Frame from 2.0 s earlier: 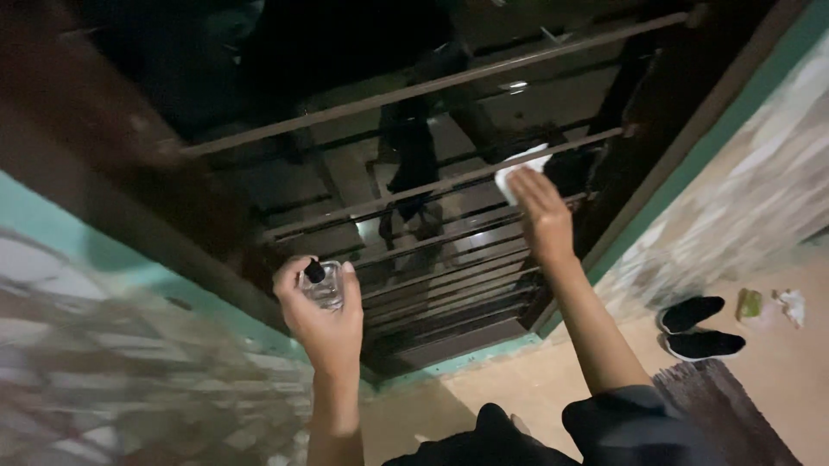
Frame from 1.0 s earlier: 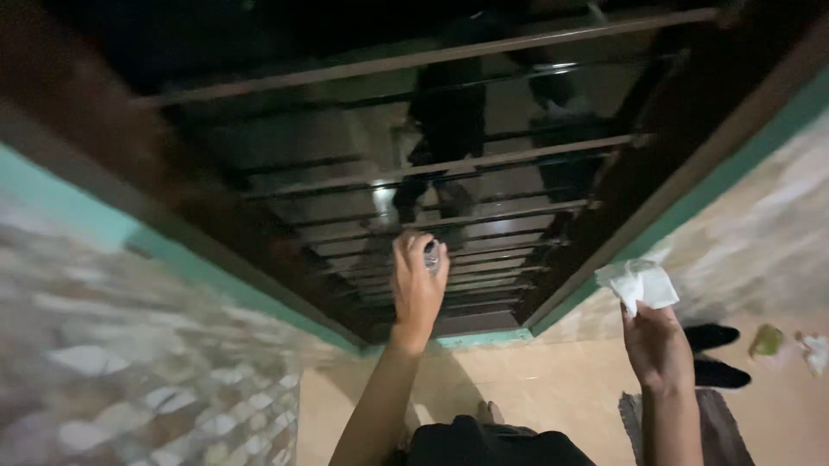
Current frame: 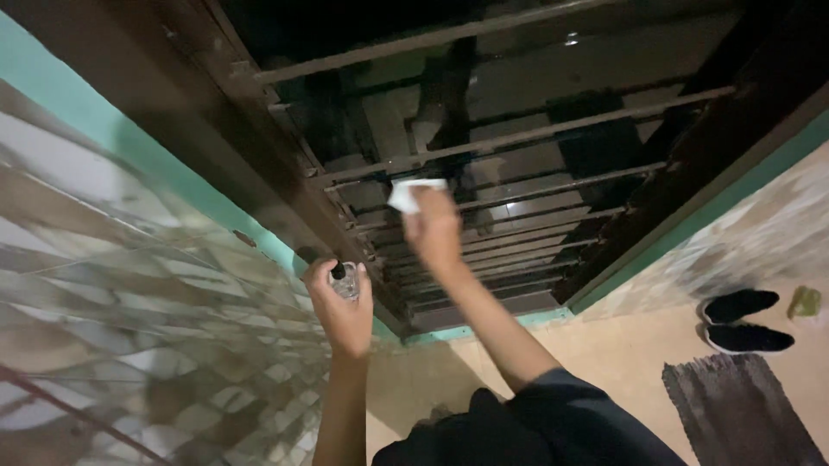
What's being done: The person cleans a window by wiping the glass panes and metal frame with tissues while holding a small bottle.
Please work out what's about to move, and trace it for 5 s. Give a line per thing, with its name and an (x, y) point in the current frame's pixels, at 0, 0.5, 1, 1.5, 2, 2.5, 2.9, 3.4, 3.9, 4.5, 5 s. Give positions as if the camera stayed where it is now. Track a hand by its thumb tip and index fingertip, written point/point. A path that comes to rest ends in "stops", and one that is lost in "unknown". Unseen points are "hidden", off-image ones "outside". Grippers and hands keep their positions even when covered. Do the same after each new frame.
small clear spray bottle with black nozzle: (343, 282) (365, 269) (351, 281) (321, 297) (330, 297) (396, 264) (427, 254) (363, 284) (385, 264) (420, 256) (389, 273)
folded white tissue: (414, 195) (571, 173) (469, 195) (354, 204) (372, 209) (555, 147) (654, 142) (386, 213) (530, 178) (659, 129) (533, 179)
left hand: (363, 269)/(332, 262) (382, 255)/(352, 249) (366, 266)/(339, 263) (336, 280)/(308, 277) (346, 279)/(317, 276) (413, 251)/(382, 243) (443, 242)/(415, 234) (381, 269)/(350, 262) (405, 254)/(376, 244) (438, 245)/(411, 236) (410, 263)/(381, 251)
right hand: (417, 209)/(420, 189) (568, 192)/(563, 172) (472, 216)/(463, 195) (362, 222)/(343, 203) (373, 224)/(357, 208) (548, 167)/(544, 149) (643, 155)/(645, 136) (393, 231)/(380, 212) (528, 198)/(523, 185) (650, 142)/(653, 128) (543, 185)/(536, 166)

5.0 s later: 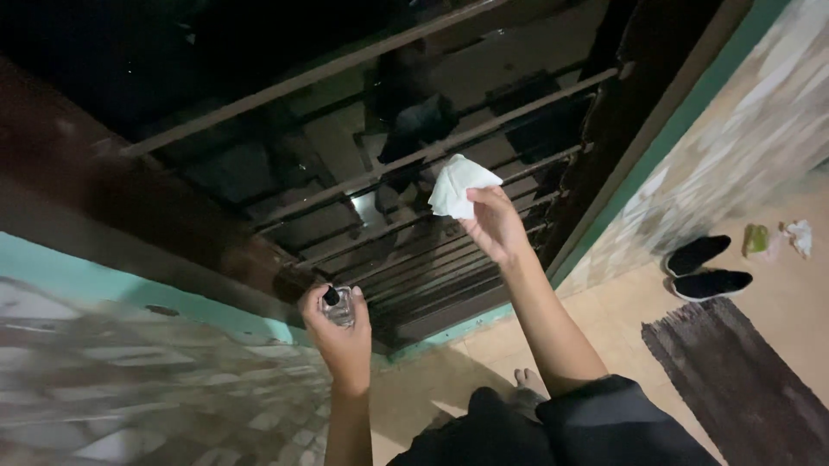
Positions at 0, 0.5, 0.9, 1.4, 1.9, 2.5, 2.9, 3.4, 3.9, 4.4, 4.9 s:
small clear spray bottle with black nozzle: (338, 307) (358, 324) (407, 341) (385, 346) (351, 320) (395, 149) (549, 51) (334, 148) (276, 232) (218, 291) (191, 329)
folded white tissue: (461, 186) (578, 193) (516, 189) (419, 232) (331, 263) outside outside outside outside outside outside
left hand: (358, 292)/(325, 287) (377, 313)/(346, 304) (419, 326)/(393, 322) (395, 329)/(373, 330) (362, 305)/(338, 308) (414, 130)/(381, 100) (554, 46)/outside (348, 118)/(306, 103) (297, 199)/(235, 207) (239, 255)/(168, 277) (213, 293)/(139, 319)
right hand: (471, 190)/(462, 173) (583, 195)/(582, 187) (511, 194)/(512, 183) (420, 253)/(401, 237) (342, 271)/(325, 266) outside outside outside (394, 9)/outside outside outside

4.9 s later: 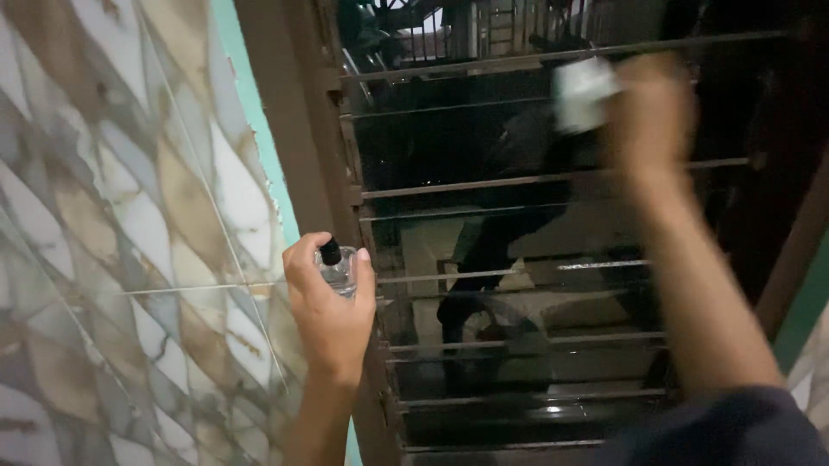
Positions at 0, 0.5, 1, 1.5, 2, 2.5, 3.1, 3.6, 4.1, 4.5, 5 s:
small clear spray bottle with black nozzle: (337, 268) (352, 273) (328, 292) (341, 293) (383, 283) (423, 286) (440, 290) (393, 303) (417, 301) (418, 311) (405, 325)
folded white tissue: (583, 95) (445, 163) (429, 139) (379, 154) (491, 122) (632, 138) (650, 79) (353, 133) (661, 131) (712, 186) (511, 200)
left hand: (363, 253)/(321, 234) (375, 260)/(336, 239) (352, 276)/(312, 258) (363, 278)/(326, 259) (406, 270)/(372, 251) (445, 274)/(412, 254) (461, 279)/(431, 258) (415, 292)/(381, 273) (440, 290)/(405, 271) (442, 300)/(405, 280) (429, 313)/(394, 295)
right hand: (603, 98)/(605, 94) (434, 182)/(429, 175) (437, 155)/(423, 145) (387, 168)/(371, 162) (497, 148)/(484, 143) (655, 143)/(637, 139) (659, 101)/(649, 84) (370, 156)/(357, 144) (665, 153)/(650, 144) (714, 201)/(702, 188) (503, 223)/(494, 202)

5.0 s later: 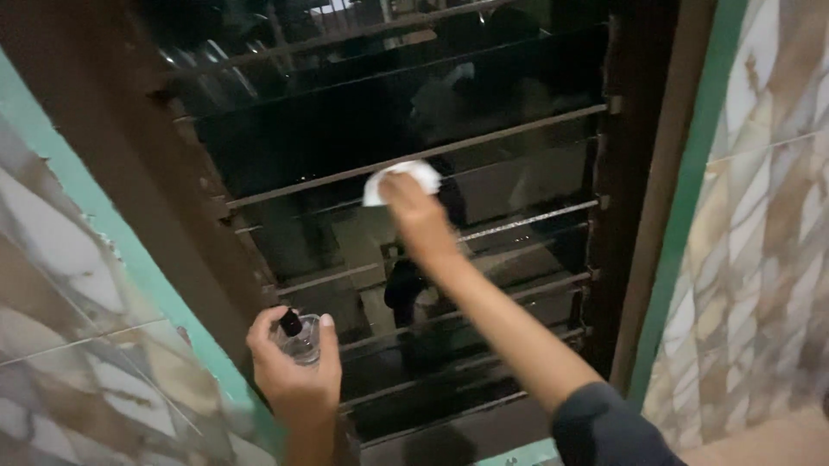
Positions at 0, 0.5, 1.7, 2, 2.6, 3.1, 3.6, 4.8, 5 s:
small clear spray bottle with black nozzle: (298, 338) (290, 344) (323, 341) (299, 362) (310, 361) (318, 362) (295, 376) (339, 373) (441, 340)
folded white tissue: (400, 181) (309, 207) (481, 177) (337, 222) (473, 188) (549, 196) (386, 244) (613, 198) (635, 299)
left hand: (325, 319)/(278, 310) (319, 324)/(271, 316) (346, 323)/(304, 313) (324, 339)/(280, 331) (333, 342)/(291, 334) (339, 343)/(300, 335) (319, 356)/(275, 349) (369, 354)/(329, 343) (452, 334)/(433, 316)
right hand: (397, 206)/(383, 187) (320, 229)/(300, 214) (485, 200)/(467, 182) (349, 251)/(327, 233) (490, 210)/(467, 197) (556, 206)/(543, 200) (384, 265)/(377, 255) (624, 222)/(610, 208) (657, 302)/(647, 297)

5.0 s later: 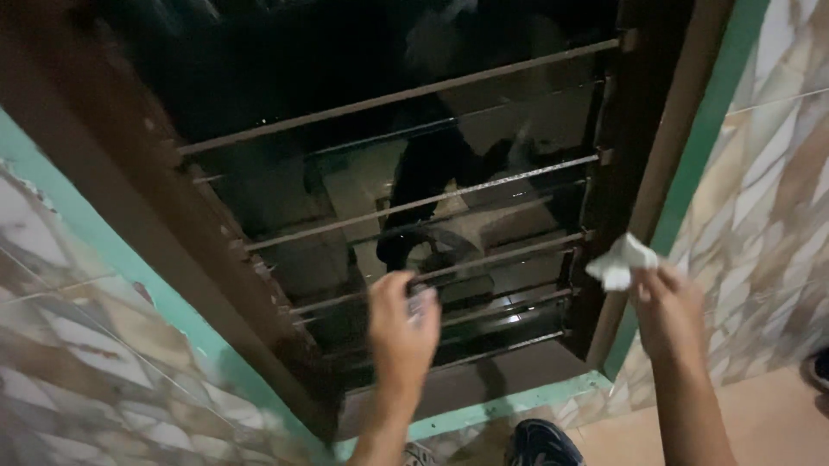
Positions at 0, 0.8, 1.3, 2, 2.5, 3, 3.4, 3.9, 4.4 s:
small clear spray bottle with black nozzle: (416, 300) (374, 296) (320, 338) (314, 346) (281, 363) (284, 370) (314, 356) (341, 352) (300, 368)
folded white tissue: (623, 261) (612, 249) (339, 260) (495, 200) (299, 250) (351, 231) (498, 189) (525, 191) (369, 237)
left hand: (427, 294)/(408, 276) (388, 282)/(364, 274) (336, 323)/(304, 318) (329, 328)/(300, 324) (299, 345)/(265, 342) (306, 349)/(274, 347) (335, 338)/(301, 334) (361, 334)/(328, 328) (323, 349)/(285, 346)
right hand: (645, 265)/(635, 260) (619, 258)/(619, 254) (352, 276)/(346, 253) (499, 223)/(486, 201) (312, 277)/(289, 251) (364, 262)/(347, 234) (505, 219)/(493, 193) (530, 219)/(517, 197) (358, 260)/(347, 240)

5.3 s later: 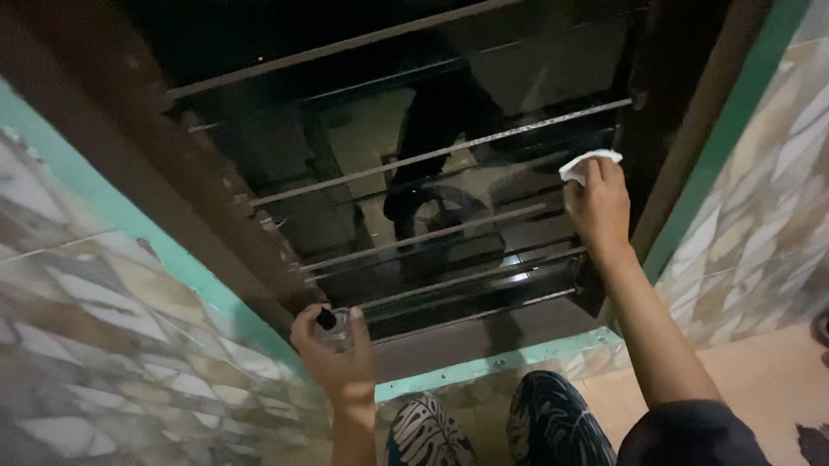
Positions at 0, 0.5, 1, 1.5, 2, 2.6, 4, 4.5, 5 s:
small clear spray bottle with black nozzle: (333, 330) (318, 336) (308, 339) (343, 323) (349, 323) (356, 325) (503, 280) (482, 287) (387, 324)
folded white tissue: (588, 164) (460, 205) (308, 247) (491, 194) (586, 173) (568, 173) (634, 315) (629, 320) (553, 237)
left hand: (354, 311)/(318, 307) (338, 319)/(305, 314) (330, 324)/(294, 319) (361, 305)/(330, 302) (364, 307)/(335, 301) (375, 309)/(343, 303) (513, 274)/(505, 258) (489, 283)/(475, 270) (399, 311)/(377, 307)
right hand: (571, 185)/(575, 169) (452, 225)/(449, 213) (320, 269)/(310, 256) (500, 219)/(484, 201) (589, 189)/(578, 171) (582, 162)/(591, 155) (637, 315)/(632, 303) (637, 323)/(646, 314) (542, 252)/(552, 230)

